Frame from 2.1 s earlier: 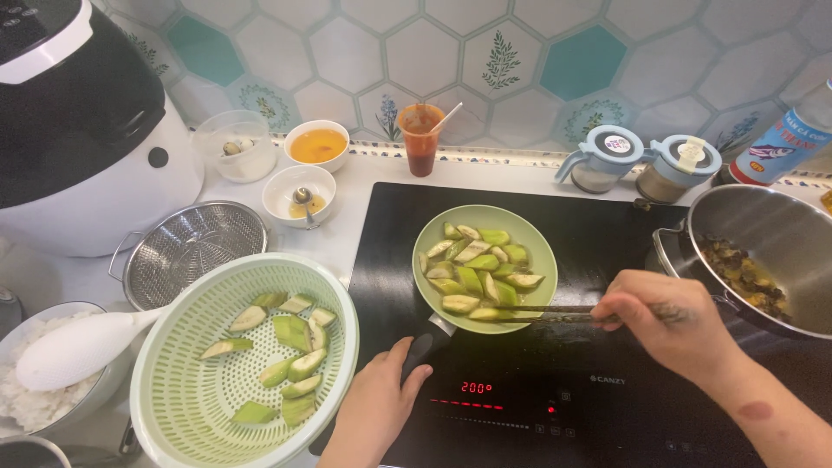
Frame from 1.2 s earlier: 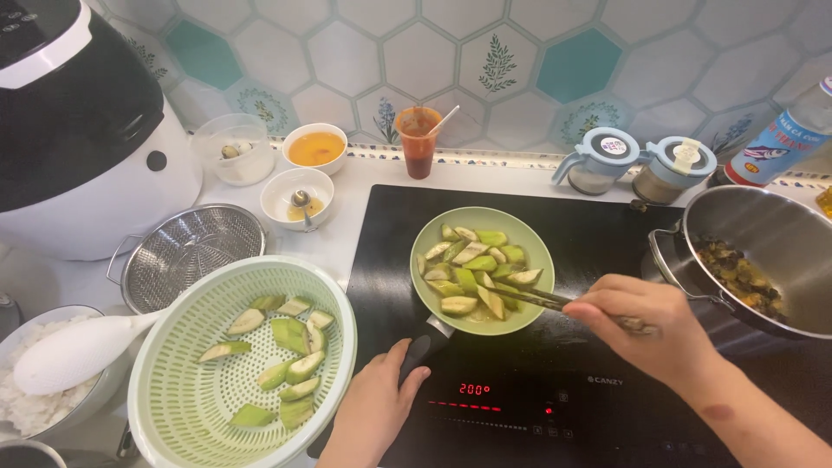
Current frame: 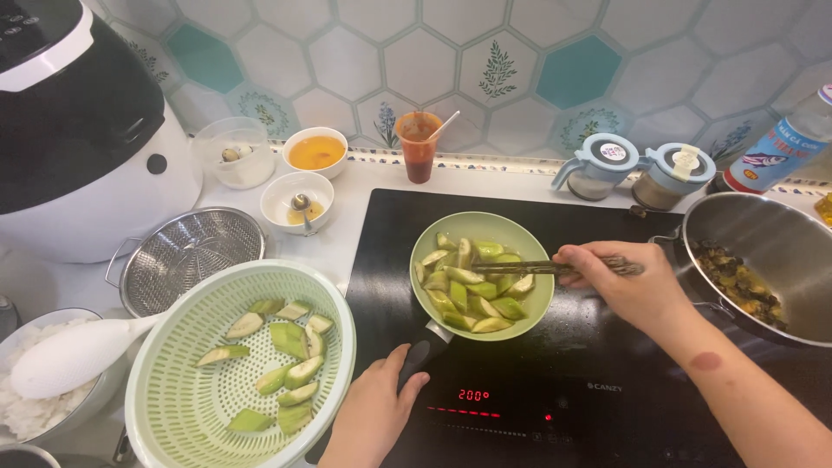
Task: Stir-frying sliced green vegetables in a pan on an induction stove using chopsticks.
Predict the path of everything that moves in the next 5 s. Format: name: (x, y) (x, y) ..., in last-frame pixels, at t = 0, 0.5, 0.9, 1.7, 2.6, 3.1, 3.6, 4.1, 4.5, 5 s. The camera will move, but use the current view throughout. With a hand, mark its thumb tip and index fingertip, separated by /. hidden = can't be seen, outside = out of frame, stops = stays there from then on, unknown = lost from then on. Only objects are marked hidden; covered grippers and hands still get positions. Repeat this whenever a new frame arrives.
pair of dark patterned chopsticks: (556, 268) (555, 250) (527, 255) (552, 252) (546, 263) (561, 268) (550, 284) (585, 268) (554, 285) (579, 265)
right hand: (572, 252)/(560, 252) (570, 243)/(556, 240) (542, 244)/(528, 243) (569, 246)/(559, 244) (562, 259)/(549, 256) (576, 255)/(568, 255) (553, 288)/(551, 281) (623, 240)/(603, 258) (560, 283)/(557, 280) (608, 249)/(594, 258)

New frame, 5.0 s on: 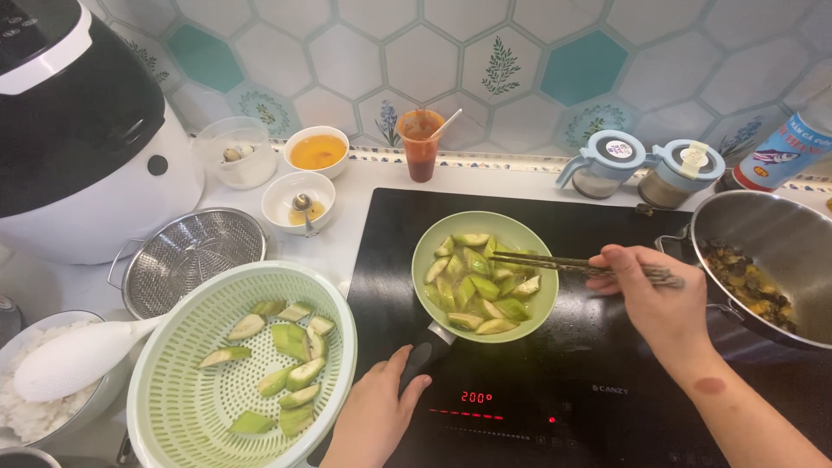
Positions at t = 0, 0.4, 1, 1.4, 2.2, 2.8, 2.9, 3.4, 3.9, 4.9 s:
pair of dark patterned chopsticks: (585, 266) (593, 260) (588, 272) (589, 287) (602, 279) (602, 274) (602, 270) (614, 293) (623, 266) (555, 333)
right hand: (615, 251)/(600, 259) (600, 248)/(594, 255) (600, 260)/(597, 264) (591, 277)/(594, 278) (613, 274)/(605, 271) (621, 264)/(611, 265) (619, 258)/(608, 263) (624, 300)/(618, 289) (643, 245)/(631, 251) (572, 353)/(563, 334)

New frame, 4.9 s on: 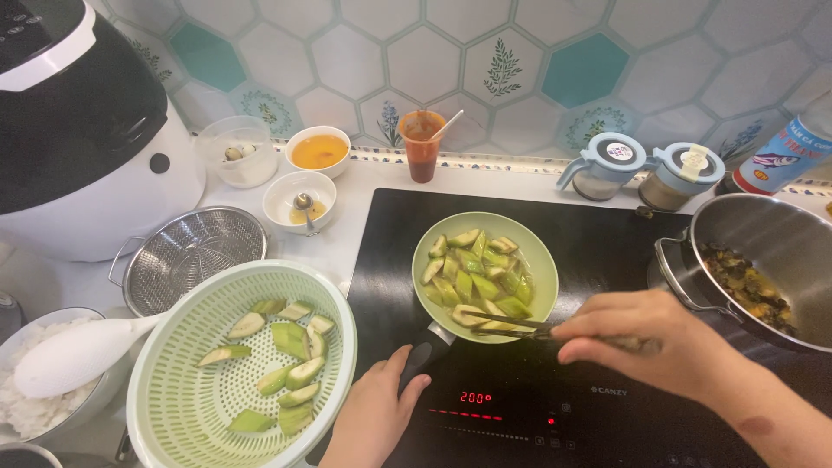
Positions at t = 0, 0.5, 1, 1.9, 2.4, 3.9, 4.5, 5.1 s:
pair of dark patterned chopsticks: (554, 331) (561, 315) (580, 300) (595, 293) (596, 287) (600, 321) (582, 331) (555, 265)
batch of oily green vegetable slices: (477, 278) (477, 279) (477, 277) (477, 276) (479, 277) (477, 280) (487, 282) (495, 284)
right hand: (570, 351)/(562, 333) (575, 326)/(567, 314) (614, 282)/(597, 288) (652, 257)/(626, 284) (655, 248)/(622, 274) (622, 318)/(617, 316) (601, 349)/(594, 337) (567, 255)/(558, 252)

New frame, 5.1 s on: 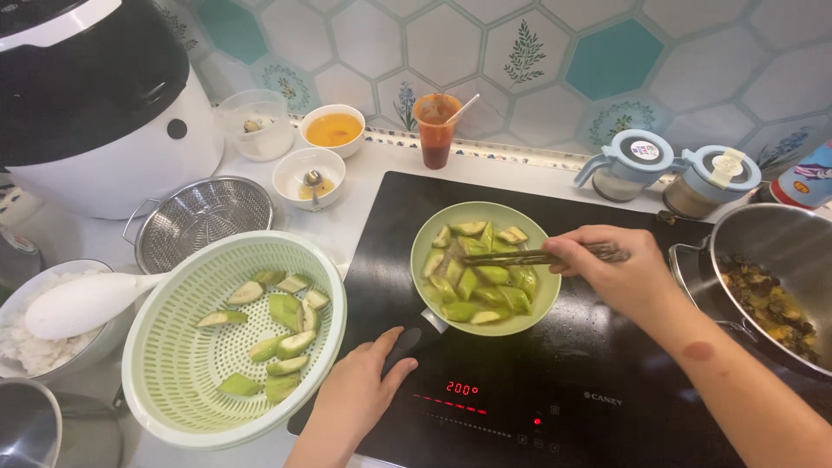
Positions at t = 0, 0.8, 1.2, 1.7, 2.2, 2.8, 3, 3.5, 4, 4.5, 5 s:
pair of dark patterned chopsticks: (543, 256) (510, 243) (524, 242) (548, 243) (560, 254) (562, 231) (530, 250) (527, 274) (553, 255) (549, 261) (577, 262)
batch of oily green vegetable slices: (480, 270) (474, 268) (470, 269) (471, 274) (466, 275) (475, 267) (471, 272) (472, 264) (469, 270) (474, 258) (464, 264)
right hand: (557, 246)/(549, 243) (530, 219)/(520, 227) (534, 237)/(535, 230) (560, 243)/(559, 231) (570, 251)/(564, 242) (568, 232)/(569, 222) (536, 255)/(537, 245) (542, 274)/(536, 270) (563, 239)/(559, 243) (561, 256)/(552, 256) (591, 230)/(581, 243)

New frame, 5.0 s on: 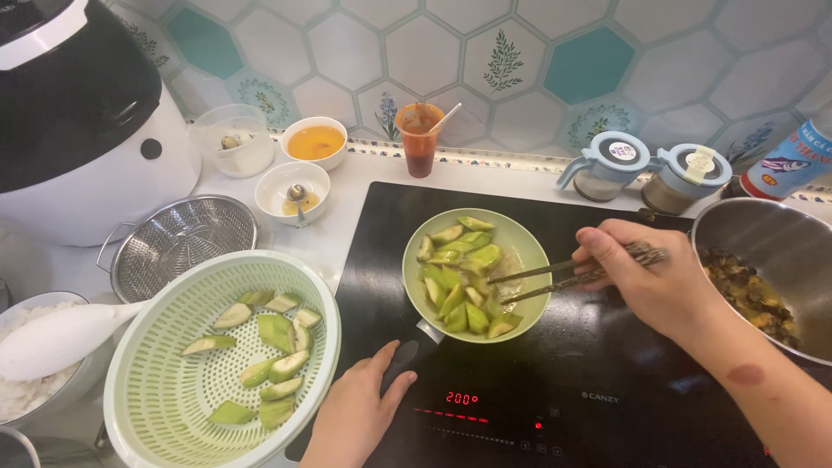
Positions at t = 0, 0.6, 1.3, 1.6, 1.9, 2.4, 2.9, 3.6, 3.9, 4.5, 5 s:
pair of dark patterned chopsticks: (577, 270) (567, 256) (541, 291) (563, 232) (527, 234) (518, 267) (548, 247) (546, 237) (529, 248) (561, 236) (546, 245)
batch of oily green vegetable slices: (465, 277) (473, 274) (470, 273) (474, 268) (475, 279) (476, 281) (475, 283) (472, 286) (472, 288) stops
right hand: (589, 239)/(580, 251) (587, 243)/(580, 248) (557, 274)/(551, 279) (581, 217)/(572, 221) (542, 216)/(538, 222) (529, 248)/(523, 256) (558, 235)/(561, 236) (559, 220)/(551, 228) (537, 234)/(541, 243) (596, 207)/(575, 223) (562, 233)/(557, 241)

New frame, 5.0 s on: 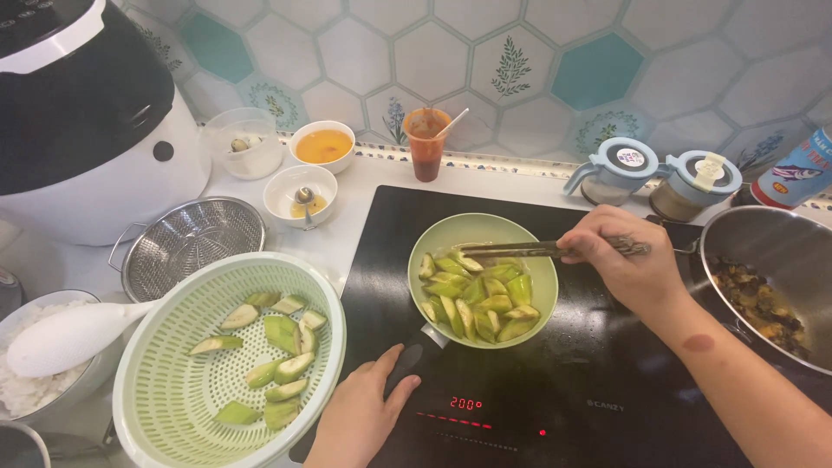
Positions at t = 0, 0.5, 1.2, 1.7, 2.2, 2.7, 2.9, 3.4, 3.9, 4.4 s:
pair of dark patterned chopsticks: (553, 248) (528, 287) (543, 298) (574, 272) (554, 299) (574, 307) (600, 285) (591, 315) (618, 275) (623, 269)
batch of oily green vegetable slices: (477, 296) (480, 291) (482, 286) (480, 285) (476, 286) (476, 282) stops
right hand: (569, 237)/(563, 245) (551, 285)/(546, 285) (563, 280)/(550, 283) (590, 254)/(581, 257) (573, 289)/(565, 290) (595, 282)/(592, 295) (628, 257)/(618, 277) (591, 329)/(596, 322) (694, 224)/(648, 264) (696, 219)/(649, 260)

